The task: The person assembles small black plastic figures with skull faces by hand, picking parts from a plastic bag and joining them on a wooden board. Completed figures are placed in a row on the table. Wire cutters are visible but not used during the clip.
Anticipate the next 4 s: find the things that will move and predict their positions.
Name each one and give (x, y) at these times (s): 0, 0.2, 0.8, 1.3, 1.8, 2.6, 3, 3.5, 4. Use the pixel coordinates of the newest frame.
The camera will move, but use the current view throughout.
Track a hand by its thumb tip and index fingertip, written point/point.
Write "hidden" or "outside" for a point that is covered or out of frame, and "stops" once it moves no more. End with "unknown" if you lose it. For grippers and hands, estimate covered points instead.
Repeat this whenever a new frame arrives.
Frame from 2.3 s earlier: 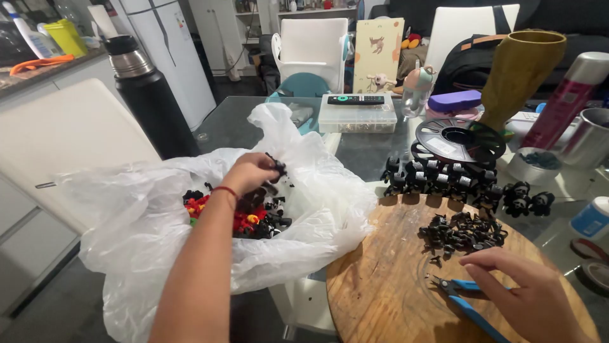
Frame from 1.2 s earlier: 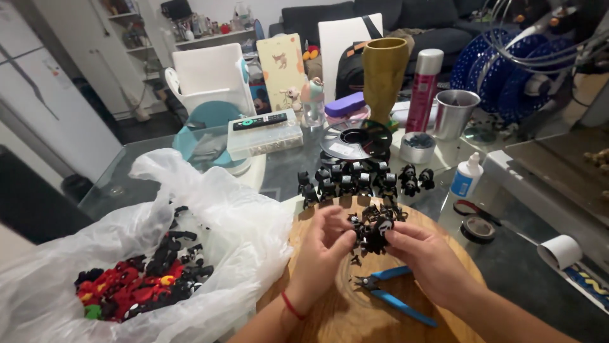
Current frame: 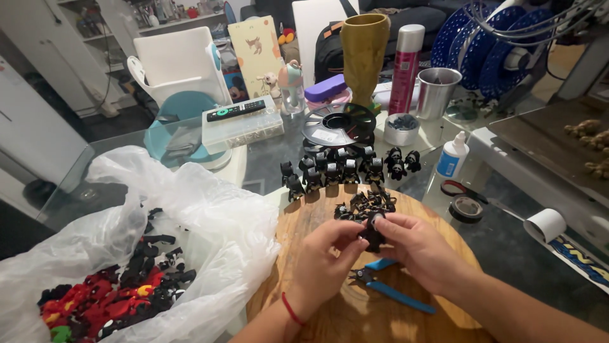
left hand: (366, 243)/(364, 229) (370, 246)/(367, 238) (360, 239)/(358, 237) (358, 235)/(359, 227) (363, 250)/(363, 236) (359, 242)/(362, 238) (362, 245)/(362, 240) (366, 249)/(372, 252) (366, 242)/(366, 235)
right hand: (376, 222)/(365, 229) (375, 226)/(367, 234) (375, 242)/(359, 216) (374, 247)/(368, 207) (377, 243)/(371, 207) (379, 240)/(376, 209) stops

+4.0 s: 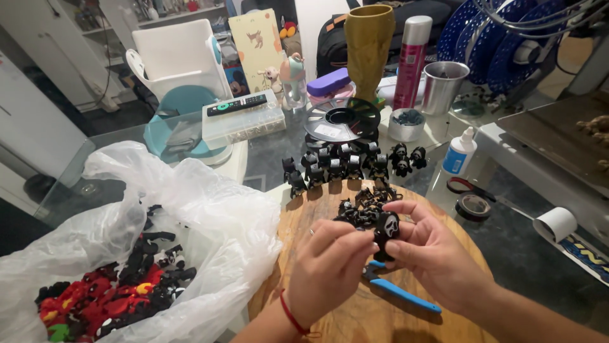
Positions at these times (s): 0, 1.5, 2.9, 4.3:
black figure with white skull face: (385, 235) (431, 282) (430, 288) (387, 230)
left hand: (372, 245)/(372, 237) (409, 279)/(397, 275) (409, 283)/(408, 283) (376, 240)/(374, 234)
right hand: (386, 245)/(384, 210) (431, 287)/(437, 232) (432, 286)/(463, 250) (388, 237)/(402, 216)

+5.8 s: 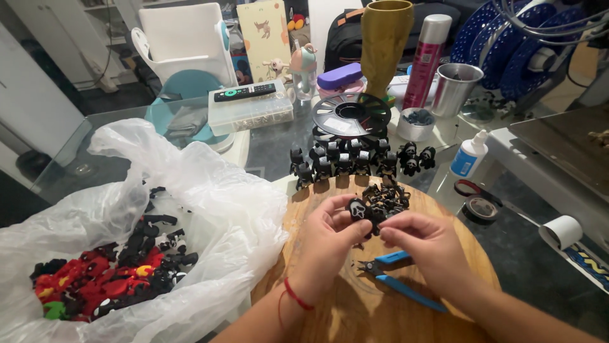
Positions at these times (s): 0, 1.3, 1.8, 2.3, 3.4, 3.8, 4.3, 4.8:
black figure with white skull face: (366, 214) (372, 220) (371, 219) (372, 220) (374, 224) (374, 223) (394, 219) (395, 224)
left hand: (369, 226)/(358, 200) (375, 234)/(366, 204) (375, 233)/(365, 201) (376, 233)/(365, 201) (381, 238)/(369, 204) (378, 230)/(351, 201) (380, 228)/(383, 221) (377, 237)/(380, 232)
right hand: (382, 234)/(378, 231) (389, 224)/(385, 223) (390, 224)/(383, 220) (390, 226)/(386, 227) (391, 223)/(387, 222) (379, 240)/(373, 228) (397, 221)/(383, 208) (394, 228)/(387, 216)

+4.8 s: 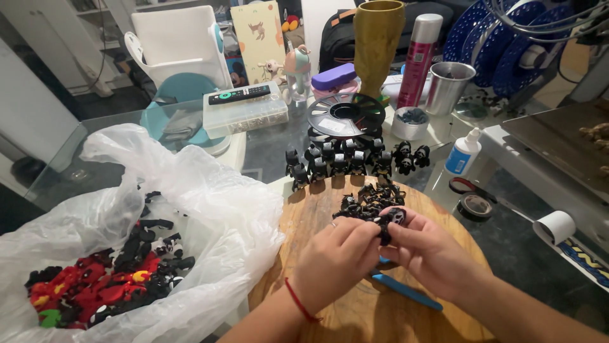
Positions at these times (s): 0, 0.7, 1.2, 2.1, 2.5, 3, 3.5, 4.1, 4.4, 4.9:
left hand: (372, 238)/(374, 233) (369, 233)/(373, 228) (374, 233)/(374, 223) (374, 233)/(369, 218) (377, 236)/(369, 215) (375, 234)/(364, 216) (375, 233)/(372, 227) (372, 231)/(370, 223) stops

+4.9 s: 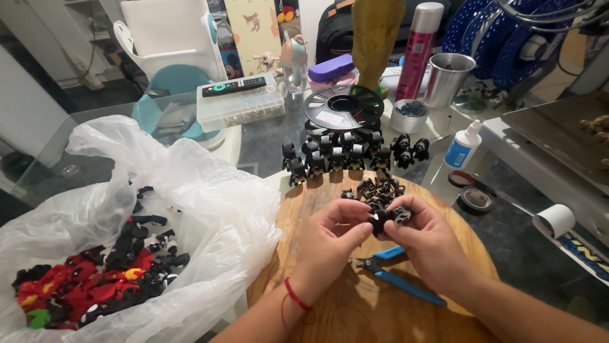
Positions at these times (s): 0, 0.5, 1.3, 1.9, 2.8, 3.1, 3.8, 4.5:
left hand: (371, 227)/(369, 212) (375, 228)/(374, 218) (383, 232)/(377, 226) (373, 225)/(374, 218) (380, 232)/(374, 222) (377, 226)/(377, 219) stops

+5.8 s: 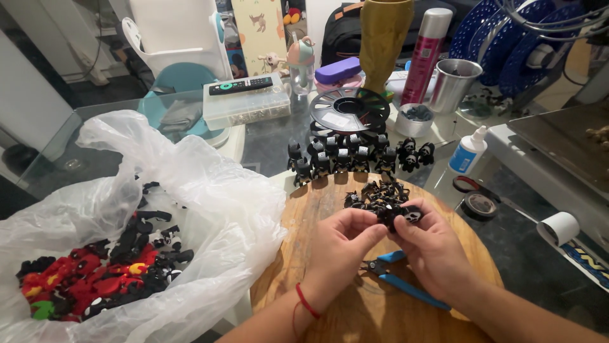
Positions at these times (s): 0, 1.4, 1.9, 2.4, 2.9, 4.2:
left hand: (385, 228)/(378, 223) (379, 228)/(379, 211) (382, 226)/(379, 211) (385, 230)/(373, 206) stops

